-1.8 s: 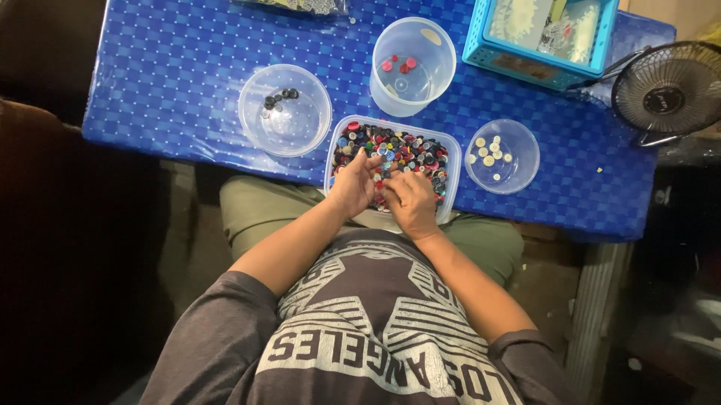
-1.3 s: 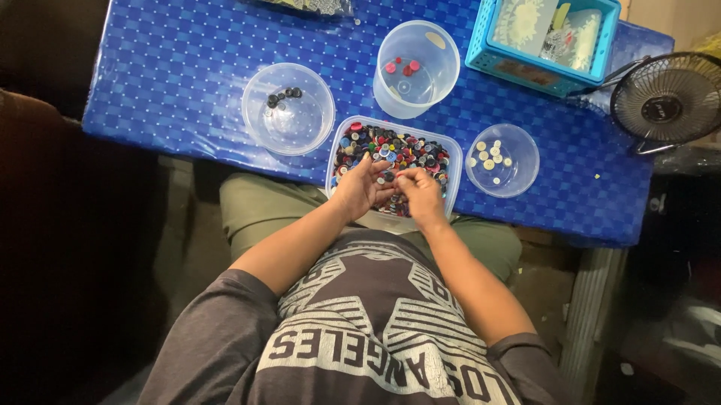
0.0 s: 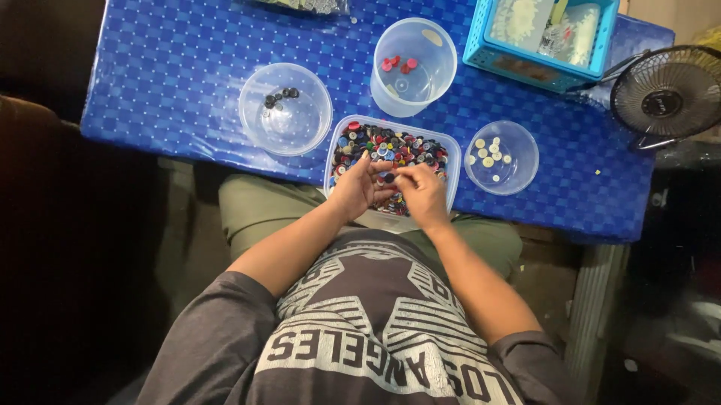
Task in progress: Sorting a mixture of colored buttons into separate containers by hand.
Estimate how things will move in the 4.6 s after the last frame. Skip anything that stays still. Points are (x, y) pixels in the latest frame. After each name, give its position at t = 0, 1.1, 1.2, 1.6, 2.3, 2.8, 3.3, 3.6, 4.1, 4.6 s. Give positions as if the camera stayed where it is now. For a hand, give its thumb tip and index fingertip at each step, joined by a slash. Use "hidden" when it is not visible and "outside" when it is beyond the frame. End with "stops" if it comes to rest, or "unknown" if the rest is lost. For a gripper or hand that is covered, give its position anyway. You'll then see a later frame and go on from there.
black button: (389, 178) hidden hidden hidden (268, 121) stops
left hand: (365, 153)/(392, 163) (385, 181)/(393, 171) (384, 183)/(391, 174) (370, 150)/(391, 155) (376, 161)/(397, 167) (384, 162)/(386, 164) (371, 174)/(361, 162) (375, 187)/(363, 177) (385, 177)/(380, 165) (385, 190)/(385, 168)
right hand: (395, 177)/(395, 172) (409, 169)/(405, 162) (401, 161)/(398, 156) (400, 148)/(396, 135) (399, 181)/(399, 184) (447, 173)/(452, 172) (424, 184)/(438, 170) (417, 191)/(426, 178) (431, 169)/(435, 155) (423, 177)/(424, 173)

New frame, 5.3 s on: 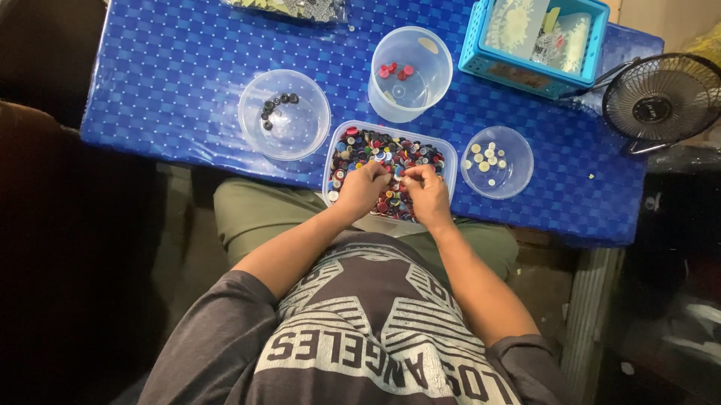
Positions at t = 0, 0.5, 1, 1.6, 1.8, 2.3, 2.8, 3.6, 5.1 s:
cream button: hidden hidden hidden hidden hidden hidden (404, 184) (484, 166) hidden
left hand: (389, 180)/(389, 180) (383, 179)/(387, 180) (384, 172)/(387, 174) (304, 122)/(286, 113) (337, 140)/(326, 131) (395, 176)/(387, 174) (407, 186)/(398, 184) (371, 161)/(368, 155) (371, 149)/(396, 161)
right hand: (405, 180)/(406, 175) (393, 188)/(387, 181) (403, 181)/(391, 181) (419, 180)/(416, 174) (420, 177)/(422, 170) (411, 187)/(413, 175) (410, 181)/(416, 167) (484, 170)/(494, 165) (382, 185)/(388, 178)

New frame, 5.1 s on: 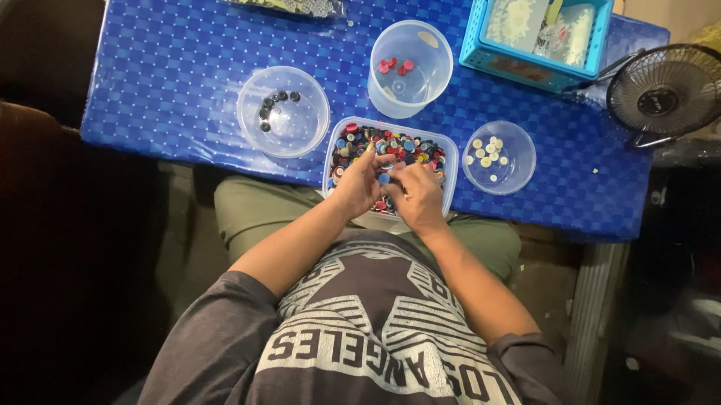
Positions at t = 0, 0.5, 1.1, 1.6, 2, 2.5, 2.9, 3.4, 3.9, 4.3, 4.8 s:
blue button: (384, 179) (417, 167) (414, 175) hidden hidden hidden hidden hidden hidden hidden hidden
tiny black button: hidden hidden hidden hidden hidden (417, 170) (360, 149) (277, 118) stops
left hand: (370, 146)/(395, 158) (382, 162)/(389, 161) (370, 158)/(387, 156) (359, 152)/(387, 160) (362, 154)/(390, 164) (356, 152)/(386, 164) (362, 159)/(384, 169) (356, 155)/(385, 163) (367, 157)/(394, 168) stops
right hand: (382, 183)/(387, 175) (420, 167)/(420, 167) (418, 177)/(419, 173) (402, 179)/(401, 172) (393, 178)/(398, 178) (419, 171)/(418, 169) (407, 169)/(406, 165) (396, 177)/(392, 170) (389, 179)/(391, 174) (399, 174)/(394, 169) (384, 143)/(383, 126)

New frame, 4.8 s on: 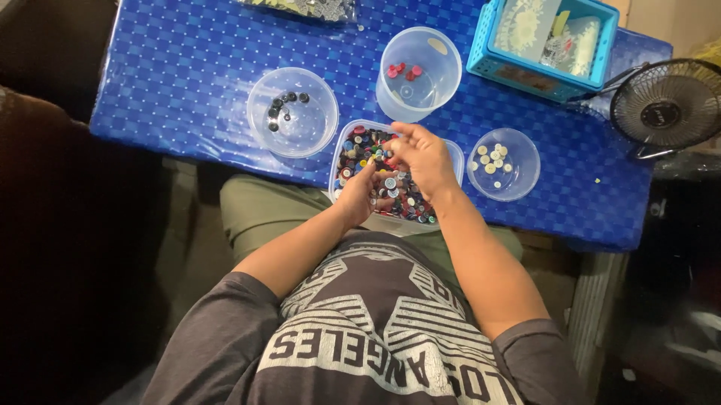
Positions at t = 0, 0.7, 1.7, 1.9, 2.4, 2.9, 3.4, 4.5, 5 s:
dark gray button: hidden hidden (373, 156) (350, 148) (290, 127) stops
red button: hidden hidden hidden hidden hidden hidden hidden (388, 177) (412, 130)
right hand: (392, 145)/(392, 128) (386, 192)/(390, 188) (385, 151)/(378, 145) (390, 155)/(386, 148) (419, 176)/(419, 163) (396, 180)/(391, 168) (413, 171)/(412, 167) (390, 188)/(385, 177) (396, 185)/(400, 185)

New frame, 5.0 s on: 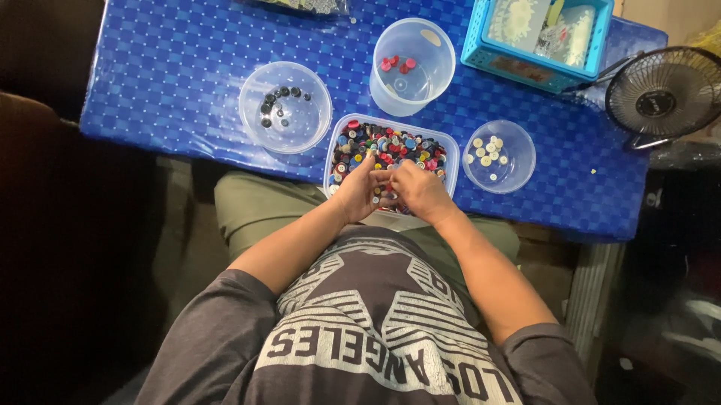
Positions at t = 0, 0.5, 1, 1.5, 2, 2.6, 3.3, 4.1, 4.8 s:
red button: (408, 125) (438, 64) hidden hidden hidden hidden hidden hidden hidden
left hand: (369, 156)/(399, 174) (360, 150)/(392, 168) (357, 147)/(394, 161) (356, 153)/(390, 168) (359, 148)/(395, 163) (358, 152)/(392, 166) (355, 148)/(393, 164) (356, 148)/(394, 166) (350, 148)/(385, 164)
right hand: (393, 181)/(397, 181) (449, 91)/(447, 81) (414, 156)/(412, 158) (382, 183)/(388, 183) (445, 94)/(450, 79) (378, 182)/(385, 183) (408, 164)/(404, 161) (403, 164)/(405, 167) (380, 129)/(373, 116)

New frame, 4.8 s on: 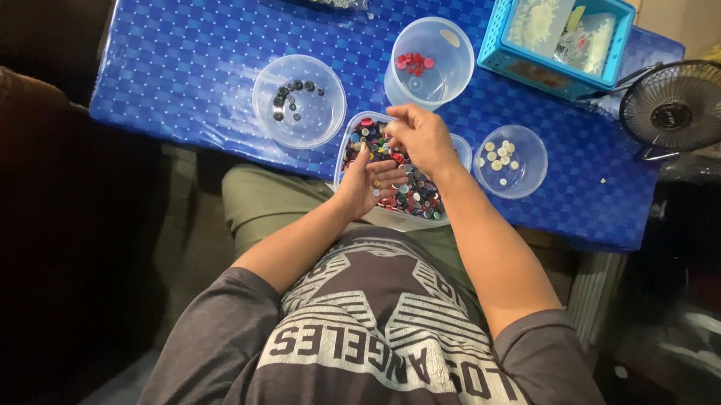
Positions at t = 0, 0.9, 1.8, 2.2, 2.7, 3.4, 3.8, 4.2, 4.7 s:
brown button: (376, 183) (382, 184) (377, 184) (379, 185) (379, 184) (394, 179) (402, 177) (407, 175) hidden
right hand: (393, 128)/(387, 114) (418, 172)/(422, 165) (390, 128)/(386, 110) (391, 184)/(393, 180) (452, 113)/(450, 98) (382, 187)/(386, 184) (403, 177)/(405, 177) (404, 177)/(408, 176) (384, 152)/(387, 143)

